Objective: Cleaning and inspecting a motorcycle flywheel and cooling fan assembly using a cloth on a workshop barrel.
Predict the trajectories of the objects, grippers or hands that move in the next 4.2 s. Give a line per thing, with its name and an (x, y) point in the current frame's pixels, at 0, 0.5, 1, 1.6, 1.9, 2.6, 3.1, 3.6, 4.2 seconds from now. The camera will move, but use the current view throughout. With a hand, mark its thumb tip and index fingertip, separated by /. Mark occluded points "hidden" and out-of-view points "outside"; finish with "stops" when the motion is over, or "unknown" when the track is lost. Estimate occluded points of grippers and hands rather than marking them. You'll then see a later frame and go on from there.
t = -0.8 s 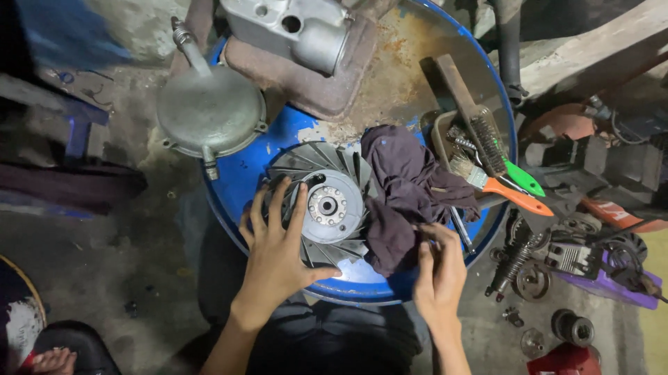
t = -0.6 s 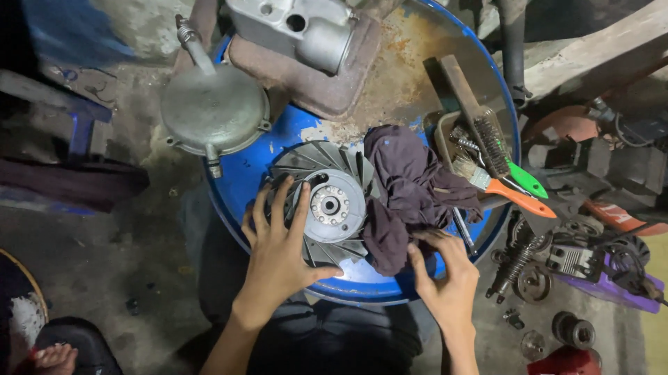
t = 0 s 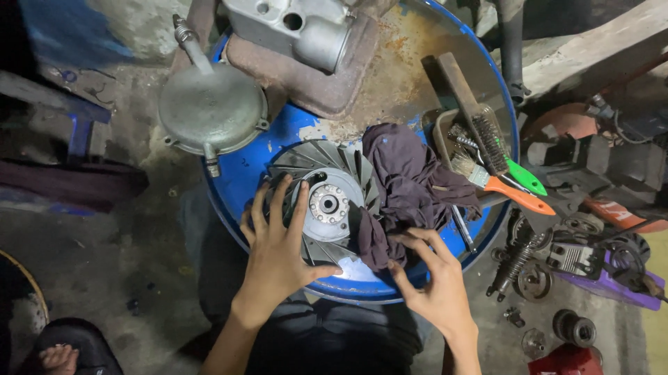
small dark piece of sandpaper: hidden hidden hidden hidden hidden hidden (433, 200) (354, 206) (316, 228)
left hand: (343, 275)/(305, 186) (340, 274)/(305, 186) (342, 276)/(305, 187) (339, 277)/(304, 186) (342, 278)/(303, 184) (343, 277)/(304, 185) (341, 276)/(304, 186) (339, 276)/(306, 185) (324, 266)/(297, 186)
right hand: (391, 262)/(392, 240) (402, 257)/(400, 244) (415, 243)/(419, 231) (406, 256)/(400, 239) (414, 256)/(410, 245) (416, 214)/(421, 213) (445, 186)/(443, 199) (355, 221)/(353, 216) (319, 233)/(326, 242)

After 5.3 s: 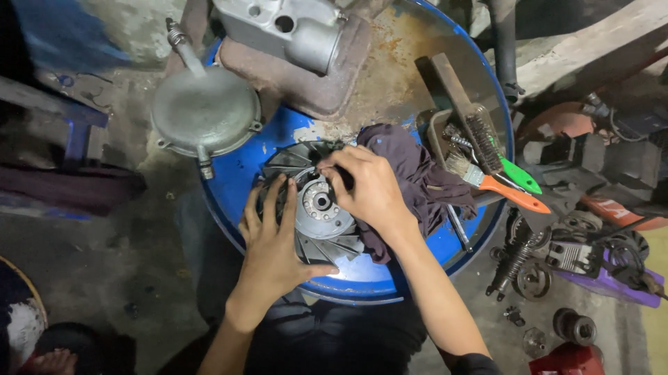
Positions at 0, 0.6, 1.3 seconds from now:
small dark piece of sandpaper: (319, 167) (354, 205) (310, 168)
right hand: (326, 168)/(324, 170) (360, 215)/(359, 212) (323, 177)/(313, 174)

